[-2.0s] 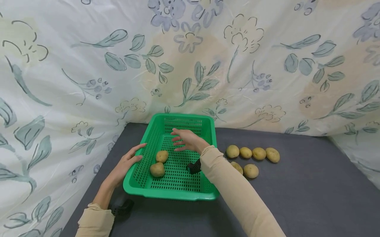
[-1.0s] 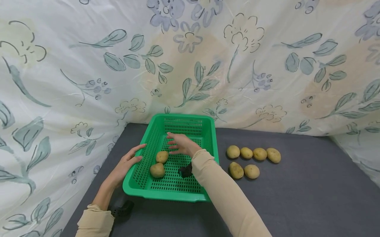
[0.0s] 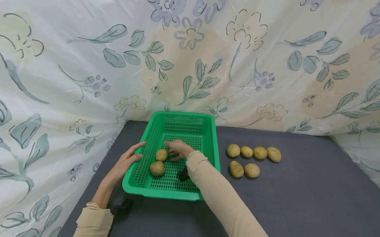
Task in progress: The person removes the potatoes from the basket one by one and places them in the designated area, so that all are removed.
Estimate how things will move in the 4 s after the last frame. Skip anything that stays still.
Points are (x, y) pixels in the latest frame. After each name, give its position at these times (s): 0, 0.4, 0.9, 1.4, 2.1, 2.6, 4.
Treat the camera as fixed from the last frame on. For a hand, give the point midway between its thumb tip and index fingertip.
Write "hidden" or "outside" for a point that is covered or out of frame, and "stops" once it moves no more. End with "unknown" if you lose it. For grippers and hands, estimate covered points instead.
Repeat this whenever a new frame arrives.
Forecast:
yellow potato: (161, 155) (161, 155) (161, 156) (161, 156) (161, 154) (162, 145) (179, 132)
right hand: (167, 144) (160, 151) (160, 153) (159, 154) (159, 152) (160, 143) (180, 128)

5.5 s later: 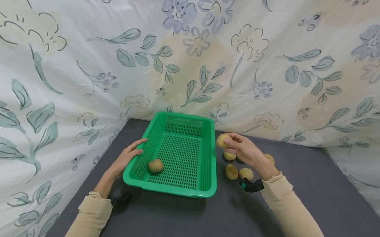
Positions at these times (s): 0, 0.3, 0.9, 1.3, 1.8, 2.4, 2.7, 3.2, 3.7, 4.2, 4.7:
yellow potato: (224, 141) (225, 144) (244, 151) (256, 158) (262, 168) (260, 176) stops
right hand: (226, 137) (228, 141) (247, 148) (260, 155) (266, 164) (262, 174) (260, 176) (261, 172) (264, 170) (270, 167) (272, 158)

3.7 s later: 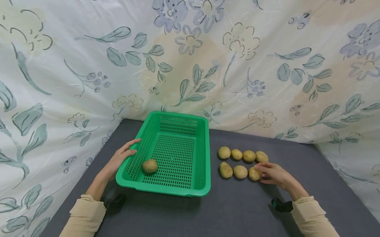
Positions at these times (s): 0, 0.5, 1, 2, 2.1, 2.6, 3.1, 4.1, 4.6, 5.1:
right hand: (258, 167) (263, 164) (265, 156) (249, 138) (247, 138) (237, 133) (226, 129) (206, 127) (194, 125) (183, 124)

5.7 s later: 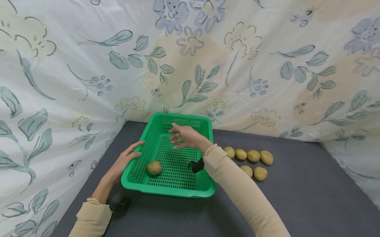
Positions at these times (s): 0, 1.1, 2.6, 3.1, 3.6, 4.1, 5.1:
brownish potato: (154, 168) (154, 168) (154, 168) (154, 168) (156, 166) (158, 156) (174, 139)
right hand: (171, 128) (159, 137) (151, 163) (150, 166) (151, 165) (154, 154) (171, 136)

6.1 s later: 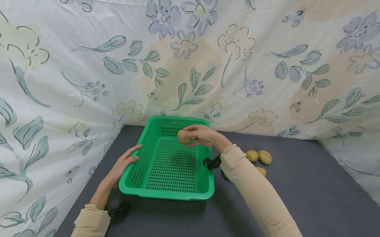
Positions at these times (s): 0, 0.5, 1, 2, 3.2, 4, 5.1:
brownish potato: (184, 137) (199, 136) (208, 139) (228, 142) (264, 156) (273, 169) (273, 173)
right hand: (184, 132) (198, 132) (209, 134) (228, 138) (267, 151) (276, 165) (274, 169)

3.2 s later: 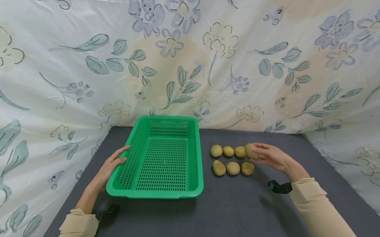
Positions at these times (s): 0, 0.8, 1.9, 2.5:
brownish potato: (252, 151) (261, 163) (260, 167) hidden
right hand: (254, 146) (264, 159) (261, 163) unknown

